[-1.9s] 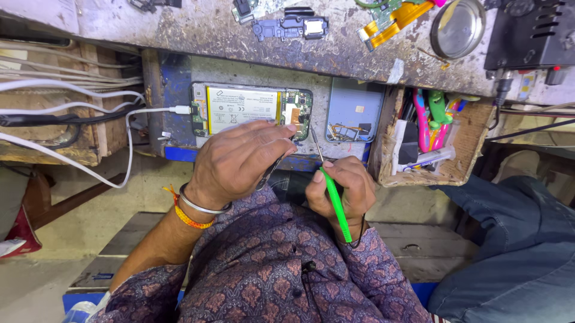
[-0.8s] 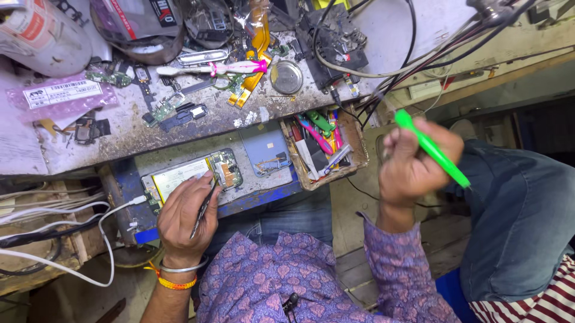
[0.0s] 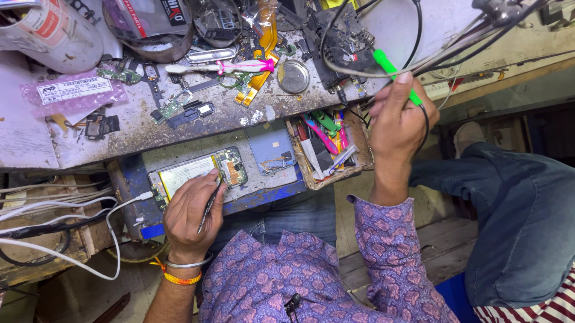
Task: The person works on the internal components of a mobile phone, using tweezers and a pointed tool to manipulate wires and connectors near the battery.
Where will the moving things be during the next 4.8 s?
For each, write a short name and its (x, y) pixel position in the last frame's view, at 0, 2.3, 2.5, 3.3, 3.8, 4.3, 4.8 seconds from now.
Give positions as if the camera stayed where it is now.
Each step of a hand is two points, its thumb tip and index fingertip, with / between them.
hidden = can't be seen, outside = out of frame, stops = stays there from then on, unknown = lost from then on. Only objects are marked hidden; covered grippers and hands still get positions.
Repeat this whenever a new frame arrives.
black tweezers: (209, 205) (286, 198) (284, 196) (298, 213) (321, 219) (334, 250) (329, 224)
right hand: (405, 75)/(378, 98) (283, 199)/(265, 199) (280, 197)/(263, 197) (296, 218)/(275, 217) (301, 233)/(288, 227) (303, 253)/(295, 234) (306, 230)/(295, 222)

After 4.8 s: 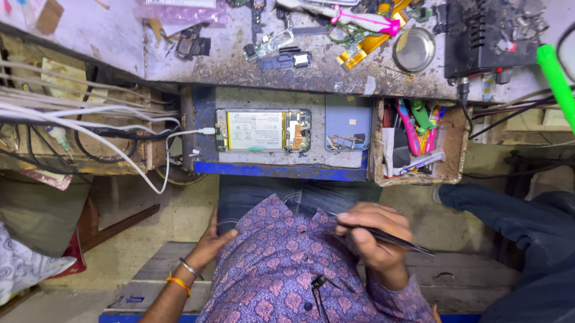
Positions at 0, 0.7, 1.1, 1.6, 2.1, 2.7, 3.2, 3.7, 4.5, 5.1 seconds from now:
green soldering iron: (557, 81) (557, 81) (557, 81) (557, 81) (543, 191) (348, 185) (345, 183) (335, 178) stops
black tweezers: (385, 236) (303, 222) (223, 186) (231, 157) (244, 150) (242, 147) (261, 158) (261, 161) stops
left hand: (239, 227)/(227, 205) (314, 242)/(321, 222) (261, 193)/(263, 182) (254, 132)/(249, 126) (262, 135)/(253, 123) (265, 132)/(252, 122) (278, 148)/(274, 138) stops
right hand: (356, 230)/(346, 217) (311, 239)/(305, 224) (361, 211)/(352, 217) (543, 162)/(555, 128) (568, 259)/(565, 244) (342, 184)/(357, 171) (327, 165)/(335, 158) (318, 160)/(328, 156) stops

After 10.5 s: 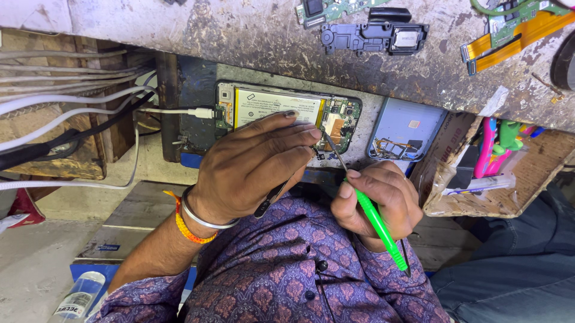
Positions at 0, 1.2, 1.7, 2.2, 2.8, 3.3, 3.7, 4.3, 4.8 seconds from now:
green soldering iron: (370, 212) (369, 211) (368, 212) (367, 211) (360, 211) (378, 214) (381, 212) (443, 275) outside
black tweezers: (275, 191) (276, 190) (275, 190) (274, 191) (274, 190) (273, 189) (271, 174) (280, 183) (275, 186)
left hand: (307, 162)/(306, 150) (307, 161)/(306, 151) (307, 161)/(307, 150) (307, 163)/(306, 151) (306, 162)/(306, 151) (306, 161)/(305, 152) (302, 155)/(297, 149) (313, 159)/(298, 162) (302, 165)/(288, 167)
right hand: (347, 180)/(361, 176) (344, 179)/(359, 177) (343, 180)/(358, 177) (343, 180)/(357, 178) (336, 177)/(351, 178) (362, 186)/(377, 181) (364, 188)/(385, 180) (443, 294)/(443, 254) outside

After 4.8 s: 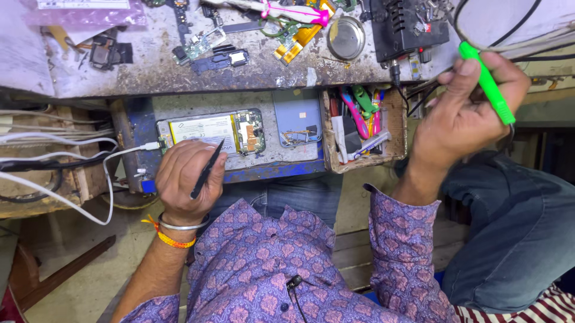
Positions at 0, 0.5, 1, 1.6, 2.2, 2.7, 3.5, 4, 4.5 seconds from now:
green soldering iron: (484, 80) (464, 61) stops
black tweezers: (208, 169) (214, 173) (304, 213) (348, 180) (395, 72) (376, 66) stops
left hand: (225, 152)/(209, 150) (226, 155)/(216, 149) (287, 214)/(280, 198) (264, 192)/(259, 195) (182, 138)/(191, 132) (189, 131)/(195, 127) stops
right hand: (474, 59)/(481, 62) (450, 89)/(408, 130) (293, 223)/(286, 194) (389, 173)/(347, 173) (382, 64)/(398, 56) (356, 52)/(369, 42) stops

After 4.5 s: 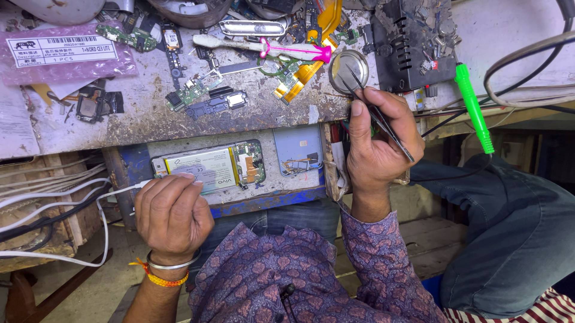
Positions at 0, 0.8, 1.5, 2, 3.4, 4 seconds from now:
green soldering iron: (472, 104) (472, 104) (472, 104) (472, 104) (351, 237) (312, 218)
black tweezers: (378, 117) (380, 118) (392, 129) (304, 280) (186, 235) (212, 219)
right hand: (356, 101)/(370, 92) (357, 101)/(369, 92) (378, 116)/(390, 101) (274, 254)/(286, 250) (394, 254)/(381, 215) (307, 222)/(315, 197)

